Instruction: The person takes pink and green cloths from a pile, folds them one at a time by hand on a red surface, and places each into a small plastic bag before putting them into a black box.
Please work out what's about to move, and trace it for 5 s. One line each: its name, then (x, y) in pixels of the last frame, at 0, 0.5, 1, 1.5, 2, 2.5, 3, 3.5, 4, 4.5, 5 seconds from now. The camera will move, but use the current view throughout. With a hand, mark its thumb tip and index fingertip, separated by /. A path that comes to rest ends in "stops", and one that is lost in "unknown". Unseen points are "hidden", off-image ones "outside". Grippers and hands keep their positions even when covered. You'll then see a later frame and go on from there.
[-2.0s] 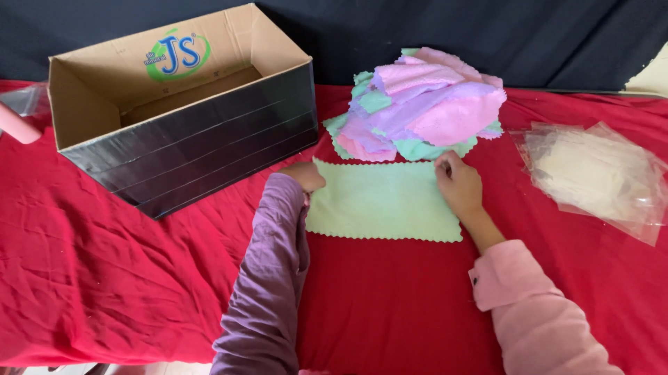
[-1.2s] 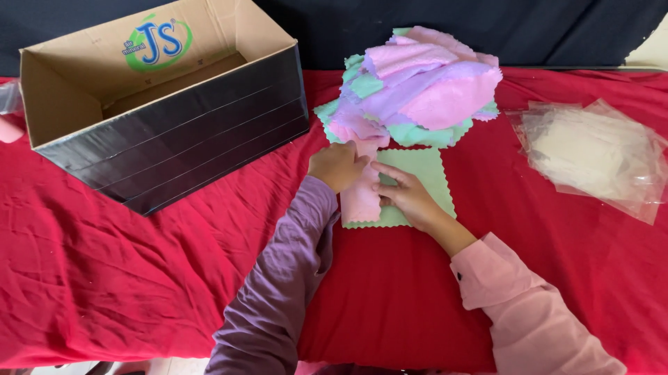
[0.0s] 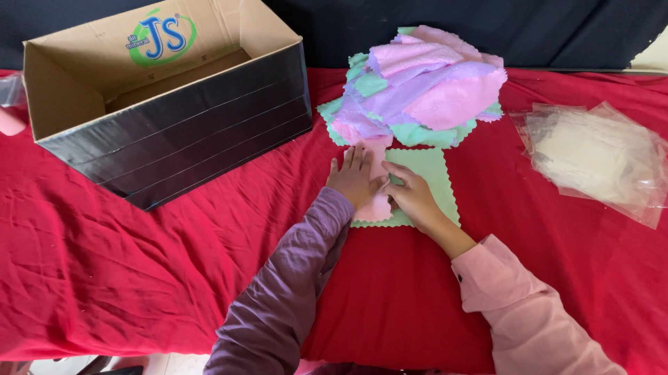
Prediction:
left hand: (383, 177)/(369, 152) (382, 175)/(367, 150) (378, 184)/(366, 158) (382, 173)/(366, 151) (383, 187)/(365, 160) (389, 207)/(369, 166) (386, 212)/(374, 165) (359, 178)/(345, 155) (361, 177)/(344, 155) (399, 201)/(384, 165) (404, 202)/(398, 171)
right hand: (384, 190)/(385, 165) (387, 189)/(383, 165) (385, 187)/(382, 164) (392, 188)/(386, 166) (390, 187)/(386, 164) (394, 180)/(381, 157) (366, 188)/(369, 165) (377, 188)/(385, 161) (404, 169)/(416, 149) (434, 153)/(446, 140) (431, 155)/(445, 141)

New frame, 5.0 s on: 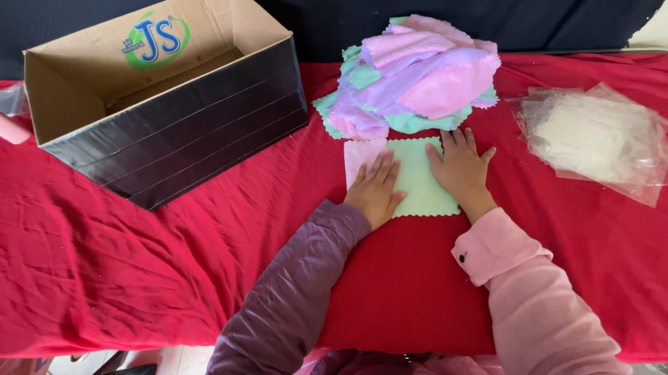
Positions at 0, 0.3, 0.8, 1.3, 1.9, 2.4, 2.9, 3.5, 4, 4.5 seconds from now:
pink and green cloth: (401, 178) (402, 178) (402, 178) (382, 180) (374, 171) (371, 171) (369, 177) (377, 179) (391, 178) (391, 178)
left hand: (404, 193)/(398, 163) (405, 195)/(393, 163) (408, 195)/(398, 163) (387, 157)/(395, 141) (364, 147)/(372, 144) (358, 148)/(360, 146) (385, 197)/(385, 155) (403, 212)/(390, 150) (407, 223)/(405, 166) (398, 210)/(385, 160)
right hand: (430, 146)/(445, 131) (434, 146)/(452, 135) (438, 197)/(452, 193) (393, 187)/(398, 180) (363, 207)/(365, 205) (355, 211)/(354, 207) (380, 181)/(370, 167) (392, 179)/(393, 146) (406, 182)/(404, 150) (377, 188)/(370, 156)

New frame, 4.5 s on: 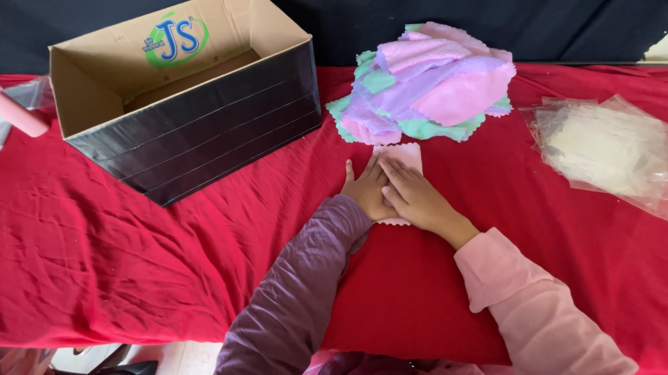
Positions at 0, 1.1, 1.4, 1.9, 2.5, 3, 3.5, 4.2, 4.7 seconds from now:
pink and green cloth: (400, 181) (400, 181) (403, 196) (404, 164) (397, 171) (397, 170) (395, 171) (402, 174) (401, 175)
left hand: (406, 213)/(394, 164) (389, 159)/(372, 132) (384, 165)/(380, 144) (361, 164)/(362, 139) (366, 176)/(363, 156) (404, 200)/(405, 173) (404, 196)/(382, 156) (379, 169)/(356, 149) (360, 173)/(348, 141)
right hand: (386, 190)/(380, 159) (401, 179)/(399, 164) (414, 191)/(401, 177) (435, 157)/(447, 138) (423, 174)/(420, 164) (394, 178)/(391, 155) (399, 178)/(407, 158) (435, 165)/(442, 145) (444, 162)/(448, 137)

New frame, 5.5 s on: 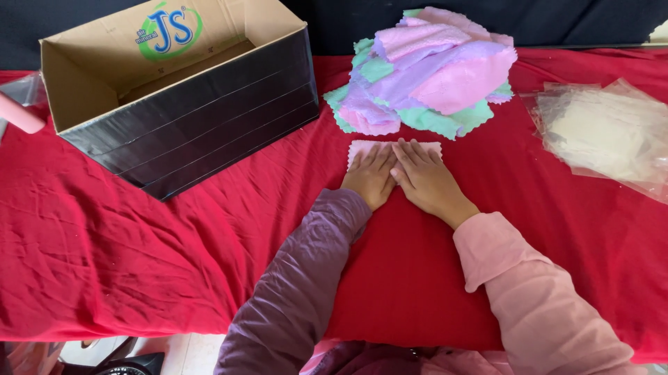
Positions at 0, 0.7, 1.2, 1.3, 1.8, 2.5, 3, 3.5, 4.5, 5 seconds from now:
left hand: (395, 178)/(395, 153) (383, 165)/(367, 141) (351, 155)/(341, 138) (348, 151)/(344, 133) (365, 161)/(358, 144) (381, 168)/(375, 145) (371, 162)/(345, 155) (366, 156)/(353, 161) (375, 156)/(362, 155) (393, 161)/(385, 160)
right hand: (395, 172)/(395, 145) (412, 158)/(423, 139) (439, 147)/(448, 131) (444, 146)/(450, 132) (421, 152)/(415, 132) (385, 186)/(396, 154) (377, 186)/(390, 144) (369, 192)/(377, 155) (371, 192)/(383, 141) (406, 146)/(408, 137)

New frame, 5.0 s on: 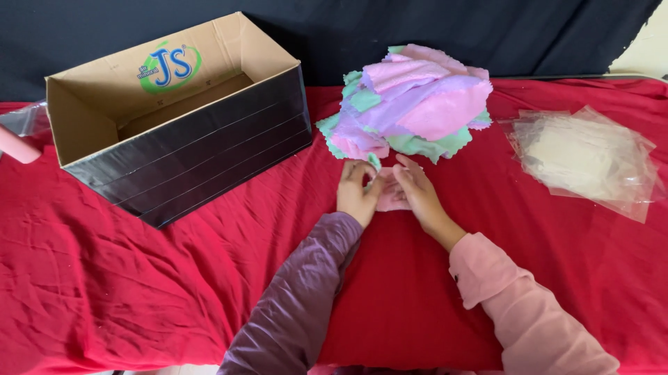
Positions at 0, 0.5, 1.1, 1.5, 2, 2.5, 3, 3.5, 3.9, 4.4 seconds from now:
pink and green cloth: (390, 187) (406, 186) (409, 191) (407, 184) (404, 185) (408, 183) (406, 181) (404, 170) (398, 180) (395, 186)
left hand: (383, 181)/(374, 180) (397, 203)/(399, 171) (399, 210)/(409, 184) (381, 201)/(384, 178) (399, 203)/(400, 174) (395, 211)/(398, 174) (393, 205)/(387, 162) (376, 170)/(380, 150) (370, 172)/(375, 165) (375, 173)/(374, 164)
right hand: (394, 167)/(395, 158) (403, 178)/(416, 154) (413, 168)/(420, 147) (372, 196)/(376, 164) (385, 192)/(398, 164) (437, 173)/(435, 156) (398, 207)/(393, 177) (406, 179)/(404, 159) (404, 176)/(412, 165) (411, 179)/(416, 163)

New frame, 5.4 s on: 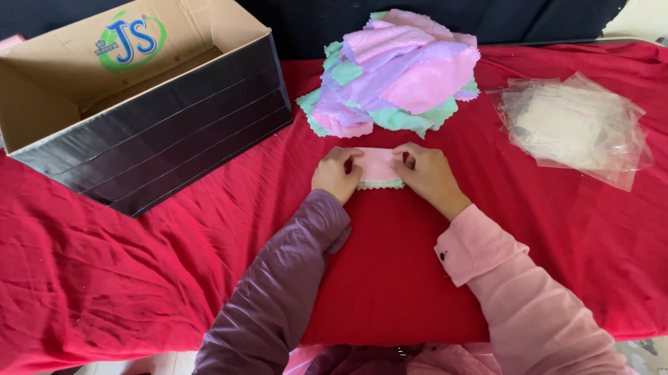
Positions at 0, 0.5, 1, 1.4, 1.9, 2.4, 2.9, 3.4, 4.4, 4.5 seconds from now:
pink and green cloth: (379, 169) (379, 168) (379, 168) (379, 168) (379, 168) (379, 168) (379, 168) (376, 169) (419, 151) (419, 148)
small clear plastic bag: hidden hidden hidden (545, 122) (520, 109) (437, 136) (377, 147) (328, 142) (334, 123) (335, 126)
left hand: (358, 170)/(362, 155) (392, 189)/(392, 160) (393, 192)/(393, 162) (393, 194)/(393, 162) (394, 193)/(394, 163) (393, 186)/(395, 164) (369, 155)/(372, 139) (345, 149)/(321, 128) (311, 132)/(316, 135) (312, 132)/(319, 137)
right hand: (399, 165)/(396, 154) (414, 148)/(414, 141) (505, 132)/(518, 133) (508, 132)/(517, 137) (522, 125)/(520, 128) (458, 120)/(455, 117) (403, 147)/(401, 142) (389, 167)/(384, 147) (433, 148)/(413, 127) (430, 147)/(416, 123)

